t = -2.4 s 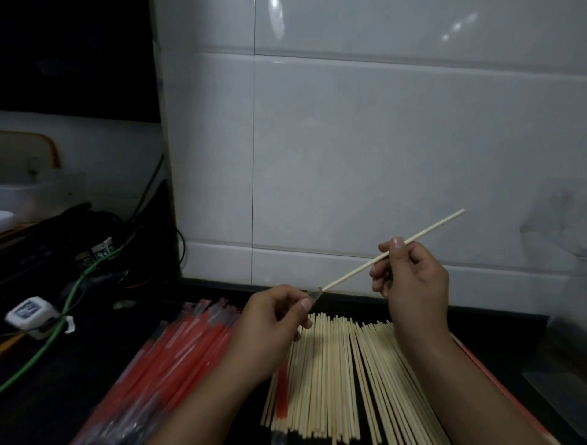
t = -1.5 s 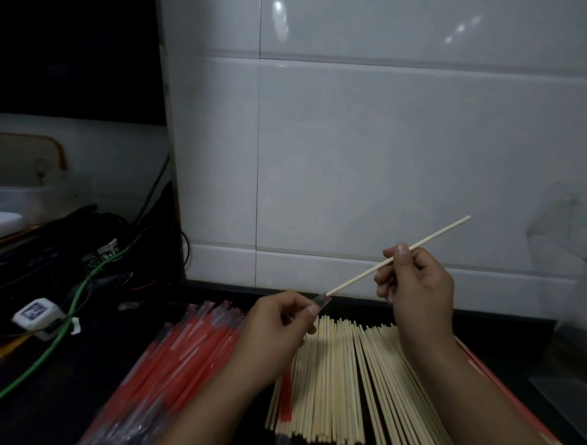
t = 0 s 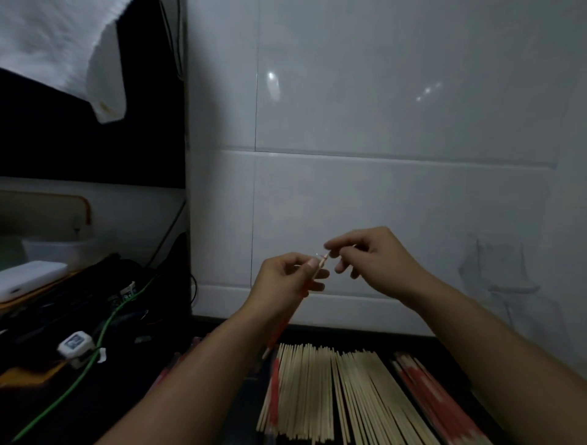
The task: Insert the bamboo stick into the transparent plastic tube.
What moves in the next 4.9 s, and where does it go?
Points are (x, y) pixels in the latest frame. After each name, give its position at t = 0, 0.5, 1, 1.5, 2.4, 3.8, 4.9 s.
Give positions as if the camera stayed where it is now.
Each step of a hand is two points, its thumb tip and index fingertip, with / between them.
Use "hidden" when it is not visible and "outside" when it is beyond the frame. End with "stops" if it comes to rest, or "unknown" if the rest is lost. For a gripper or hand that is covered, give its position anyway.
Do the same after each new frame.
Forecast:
red and clear plastic sleeve: (286, 317) (294, 320) (295, 324) (298, 326) (299, 331) (305, 331) (331, 332)
bamboo stick: (295, 301) (294, 320) (295, 324) (298, 326) (299, 331) hidden hidden
bamboo stick: hidden hidden (335, 363) (370, 206) (353, 217) (307, 324) hidden
left hand: (314, 259)/(324, 264) (291, 262)/(300, 262) (292, 272)/(301, 270) (304, 277)/(310, 275) (307, 285)/(314, 279) (310, 274)/(320, 273) (344, 305)/(348, 304)
right hand: (345, 249)/(324, 243) (327, 401)/(333, 384) (335, 370)/(331, 369) (388, 182)/(378, 194) (364, 194)/(355, 206) (319, 267)/(309, 257) (351, 253)/(351, 258)

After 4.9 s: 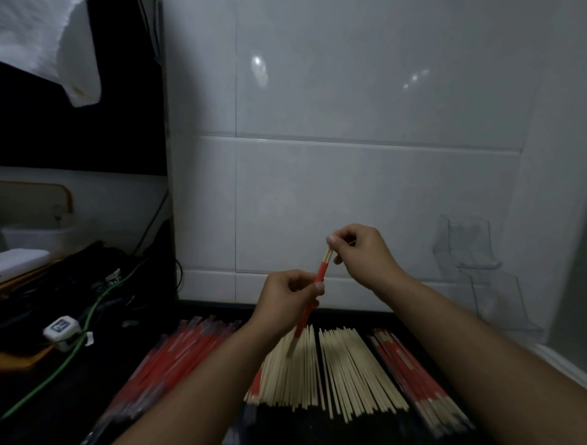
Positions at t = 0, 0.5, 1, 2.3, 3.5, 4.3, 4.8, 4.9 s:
red and clear plastic sleeve: (308, 307) (378, 316) (411, 372) hidden hidden hidden hidden hidden
red and clear plastic sleeve: (255, 383) (257, 376) (258, 371) (287, 291) (285, 312) (284, 316) stops
bamboo stick: hidden hidden hidden (330, 311) (347, 189) (349, 198) stops
left hand: (321, 282)/(324, 281) (331, 302)/(327, 303) (265, 331)/(248, 338) (284, 264)/(293, 250) (305, 258)/(318, 258) (306, 263)/(319, 263) (305, 268)/(318, 266) (306, 268)/(318, 266)
right hand: (327, 234)/(328, 239) (374, 280)/(376, 291) (395, 344)/(406, 355) (327, 323)/(322, 334) (356, 167)/(344, 182) (357, 177)/(347, 192) stops

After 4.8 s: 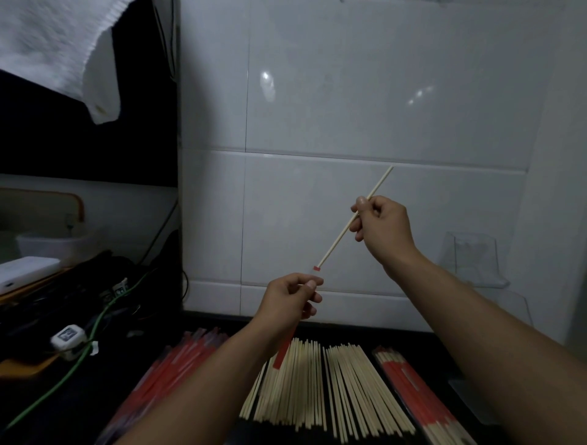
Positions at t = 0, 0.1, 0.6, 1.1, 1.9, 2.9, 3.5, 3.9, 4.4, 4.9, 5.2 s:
red and clear plastic sleeve: (290, 334) (290, 334) (293, 330) (297, 323) (307, 326) (302, 335) (299, 336) (302, 335) (301, 337) stops
bamboo stick: (355, 217) (354, 217) (325, 253) (306, 293) (307, 326) (302, 335) (299, 336) (302, 335) (301, 337) stops
bamboo stick: hidden hidden hidden hidden hidden hidden (352, 253) (361, 226) (363, 231) (360, 231) (342, 237)
left hand: (310, 282)/(323, 280) (311, 282)/(324, 280) (311, 278)/(326, 278) (309, 275)/(323, 274) (308, 281)/(316, 274) (303, 283)/(311, 278) (303, 288)/(308, 284) (308, 290)/(316, 288) (309, 292)/(317, 289) (309, 292)/(317, 289) (313, 297)/(319, 294)
right hand: (364, 195)/(352, 211) (363, 198)/(352, 212) (326, 235)/(322, 246) (335, 236)/(315, 233) (334, 395)/(328, 363) (331, 391)/(329, 380) (349, 253)/(349, 249) (377, 206)/(363, 220) (377, 211)/(365, 225) (371, 213)/(360, 227) (345, 219)/(339, 234)

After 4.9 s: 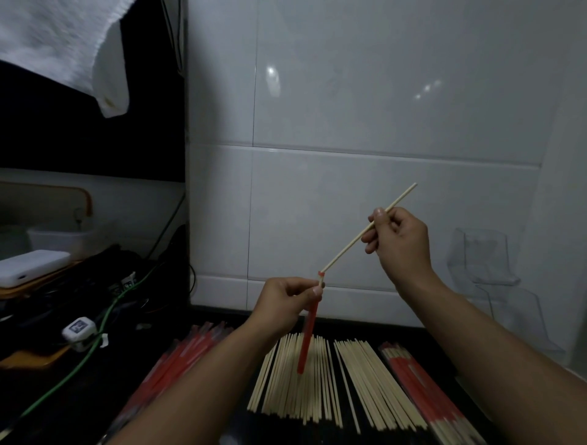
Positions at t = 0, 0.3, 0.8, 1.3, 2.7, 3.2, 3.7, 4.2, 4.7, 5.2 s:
red and clear plastic sleeve: (308, 332) (307, 336) (309, 334) (315, 332) (406, 343) (422, 388) hidden hidden hidden hidden
red and clear plastic sleeve: hidden hidden hidden hidden hidden hidden (247, 340) (237, 335) (226, 338) (272, 273)
bamboo stick: (370, 227) (351, 232) (321, 272) (316, 327) hidden hidden hidden hidden hidden hidden
left hand: (317, 288)/(325, 284) (321, 292)/(327, 289) (320, 286)/(327, 286) (321, 281)/(327, 279) (282, 319)/(283, 321) (251, 346)/(251, 325) (244, 341)/(246, 338) (248, 319)/(240, 337) (228, 303)/(224, 317) (276, 275)/(276, 271)
right hand: (381, 209)/(370, 223) (354, 214)/(348, 229) (330, 245)/(330, 218) (325, 266)/(314, 261) (387, 304)/(395, 318) (401, 350)/(413, 363) (339, 379)/(344, 373) (339, 386)/(335, 383) (335, 388)/(333, 378) (335, 353)/(335, 362)

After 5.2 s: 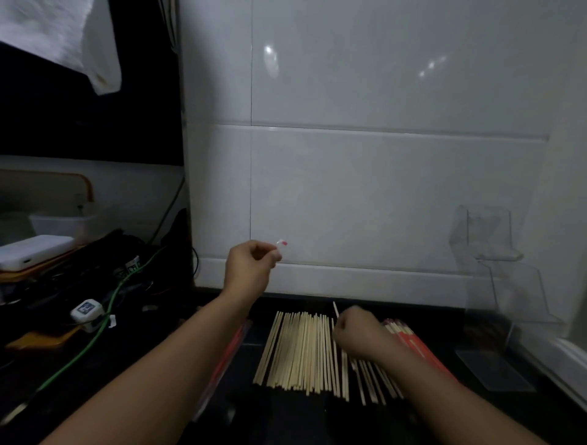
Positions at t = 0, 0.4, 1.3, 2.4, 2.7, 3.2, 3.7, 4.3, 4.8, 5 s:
red and clear plastic sleeve: (274, 252) (284, 294) (293, 297) (300, 283) (304, 280) (302, 283) (295, 295) (297, 299) (299, 302) (294, 304)
bamboo stick: (341, 323) (386, 206) (376, 192) (373, 199) (370, 202) (333, 241) (295, 295) (297, 299) (299, 302) (294, 304)
bamboo stick: hidden hidden hidden hidden hidden hidden hidden (339, 340) (347, 228) (369, 204)
left hand: (278, 254)/(278, 250) (312, 243)/(314, 234) (318, 254)/(321, 247) (324, 257)/(322, 244) (321, 255)/(326, 249) (317, 251)/(322, 247) (310, 247)/(315, 243) (306, 251)/(309, 246) stops
right hand: (338, 329)/(337, 337) (384, 200)/(377, 205) (387, 176)/(375, 187) (380, 183)/(373, 196) (375, 187)/(370, 202) (369, 213)/(371, 169) (343, 326)/(342, 311) (337, 380)/(339, 356) (362, 221)/(353, 223) (399, 175)/(387, 187)

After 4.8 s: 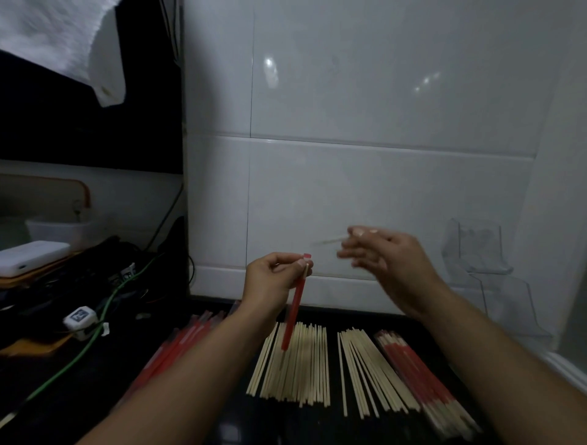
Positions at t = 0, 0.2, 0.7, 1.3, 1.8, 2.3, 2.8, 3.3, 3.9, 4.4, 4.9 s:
red and clear plastic sleeve: (293, 312) (289, 314) (287, 314) (288, 314) (290, 316) (292, 312) (290, 316) (292, 322) (307, 302) (322, 306) (417, 361)
bamboo stick: (341, 240) (363, 217) (377, 216) (372, 222) (368, 227) (326, 262) (320, 262) (294, 317) hidden hidden hidden
left hand: (301, 264)/(303, 260) (304, 264)/(302, 256) (307, 268)/(304, 259) (309, 270)/(308, 261) (312, 270)/(312, 263) (315, 267)/(317, 262) (311, 268)/(312, 263) (309, 267)/(311, 262) (315, 273)/(314, 265) (324, 291)/(325, 286) (301, 325)/(297, 324)
right hand: (356, 234)/(348, 235) (391, 190)/(380, 202) (414, 178)/(398, 198) (406, 185)/(391, 203) (397, 190)/(386, 209) (342, 242)/(350, 213) (345, 249)/(343, 216) (332, 262)/(315, 253) (327, 241)/(325, 248) (332, 270)/(328, 276) (406, 344)/(415, 357)

